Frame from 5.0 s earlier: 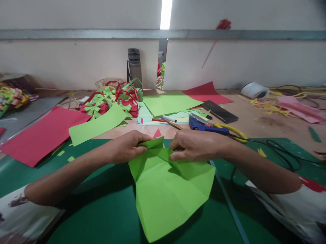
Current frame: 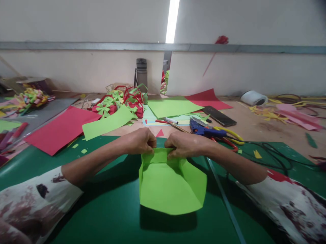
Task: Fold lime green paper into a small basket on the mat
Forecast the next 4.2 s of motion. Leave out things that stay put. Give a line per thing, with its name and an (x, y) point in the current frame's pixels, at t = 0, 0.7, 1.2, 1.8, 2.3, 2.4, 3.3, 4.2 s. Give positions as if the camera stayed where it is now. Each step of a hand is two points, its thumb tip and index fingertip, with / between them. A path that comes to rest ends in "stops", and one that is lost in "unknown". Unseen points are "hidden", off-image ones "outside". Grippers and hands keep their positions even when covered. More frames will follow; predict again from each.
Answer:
folded lime green paper basket: (169, 183) (165, 186) (159, 181) (156, 177) (161, 179) (162, 178) (170, 172) (165, 145)
left hand: (150, 152)/(151, 154) (152, 151)/(148, 153) (147, 150)/(145, 153) (147, 148)/(146, 151) (154, 147)/(158, 150) (154, 146)/(159, 149) (148, 145)/(151, 147) (145, 152)/(162, 130)
right hand: (170, 157)/(176, 156) (164, 150)/(163, 155) (166, 148)/(166, 154) (171, 148)/(174, 150) (169, 149)/(171, 153) (170, 149)/(172, 152) (176, 142)/(177, 147) (158, 174)/(161, 161)

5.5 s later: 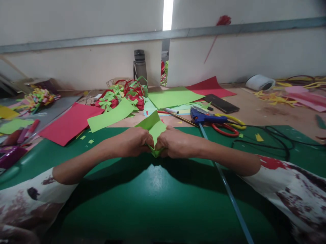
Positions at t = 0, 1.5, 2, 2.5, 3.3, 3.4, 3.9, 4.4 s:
right hand: (166, 154)/(164, 158) (171, 137)/(175, 141) (167, 140)/(168, 145) (169, 144)/(167, 151) (160, 145)/(165, 147) (162, 144)/(165, 147) (168, 139)/(164, 143) (168, 124)/(159, 126)

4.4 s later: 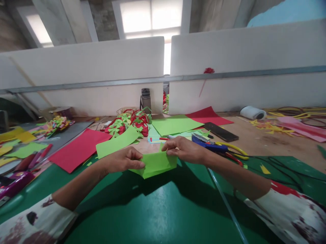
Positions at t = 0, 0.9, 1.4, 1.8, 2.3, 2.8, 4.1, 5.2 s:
folded lime green paper basket: (155, 163) (159, 167) (155, 164) (158, 169) (159, 177) (157, 179) (169, 157) (164, 154)
left hand: (147, 167)/(133, 168) (149, 178)/(142, 181) (150, 188)/(146, 197) (154, 194)/(150, 201) (146, 179)/(142, 192) (143, 178)/(138, 192) (156, 152)/(158, 155) (161, 168)/(164, 173)
right hand: (170, 154)/(162, 154) (168, 161)/(168, 165) (174, 170)/(176, 178) (174, 182)/(176, 191) (172, 193)/(175, 200) (172, 201)/(171, 209) (169, 153)/(163, 150) (163, 164)/(160, 168)

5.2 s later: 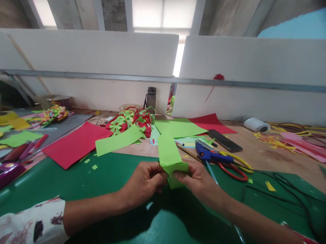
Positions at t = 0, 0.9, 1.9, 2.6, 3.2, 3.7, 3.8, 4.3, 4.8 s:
folded lime green paper basket: (172, 161) (177, 159) (172, 163) (171, 168) (170, 162) (172, 163) (172, 163) (163, 167) (170, 187)
left hand: (168, 177)/(171, 182) (168, 170)/(172, 169) (161, 159)/(165, 173) (167, 165)/(158, 180) (159, 160)/(160, 180) (166, 170)/(160, 187) (165, 169)/(161, 187) (147, 162)/(154, 158) (155, 190)/(154, 189)
right hand: (171, 173)/(167, 177) (169, 185)/(161, 179) (172, 181)/(170, 191) (169, 195)/(173, 205) (175, 185)/(172, 194) (175, 186)/(172, 197) (175, 186)/(171, 196) (192, 170)/(180, 176) (193, 159)/(176, 152)

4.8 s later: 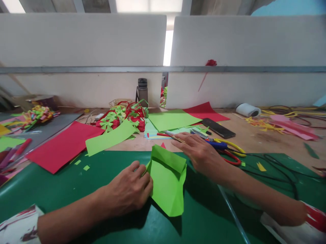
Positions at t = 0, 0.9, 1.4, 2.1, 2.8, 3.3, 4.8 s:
folded lime green paper basket: (166, 180) (156, 174) (166, 173) (143, 181) (150, 175) (153, 171) (160, 167)
left hand: (151, 184)/(150, 184) (150, 159)/(154, 157) (159, 178)/(163, 175) (126, 152)/(131, 161) (139, 172)/(143, 170) (164, 237)/(154, 211) (164, 232)/(163, 195)
right hand: (188, 149)/(170, 144) (180, 175)/(178, 180) (165, 184)/(160, 180) (175, 211)/(160, 176) (166, 193)/(174, 199) (166, 192)/(180, 196) (173, 178)/(175, 177)

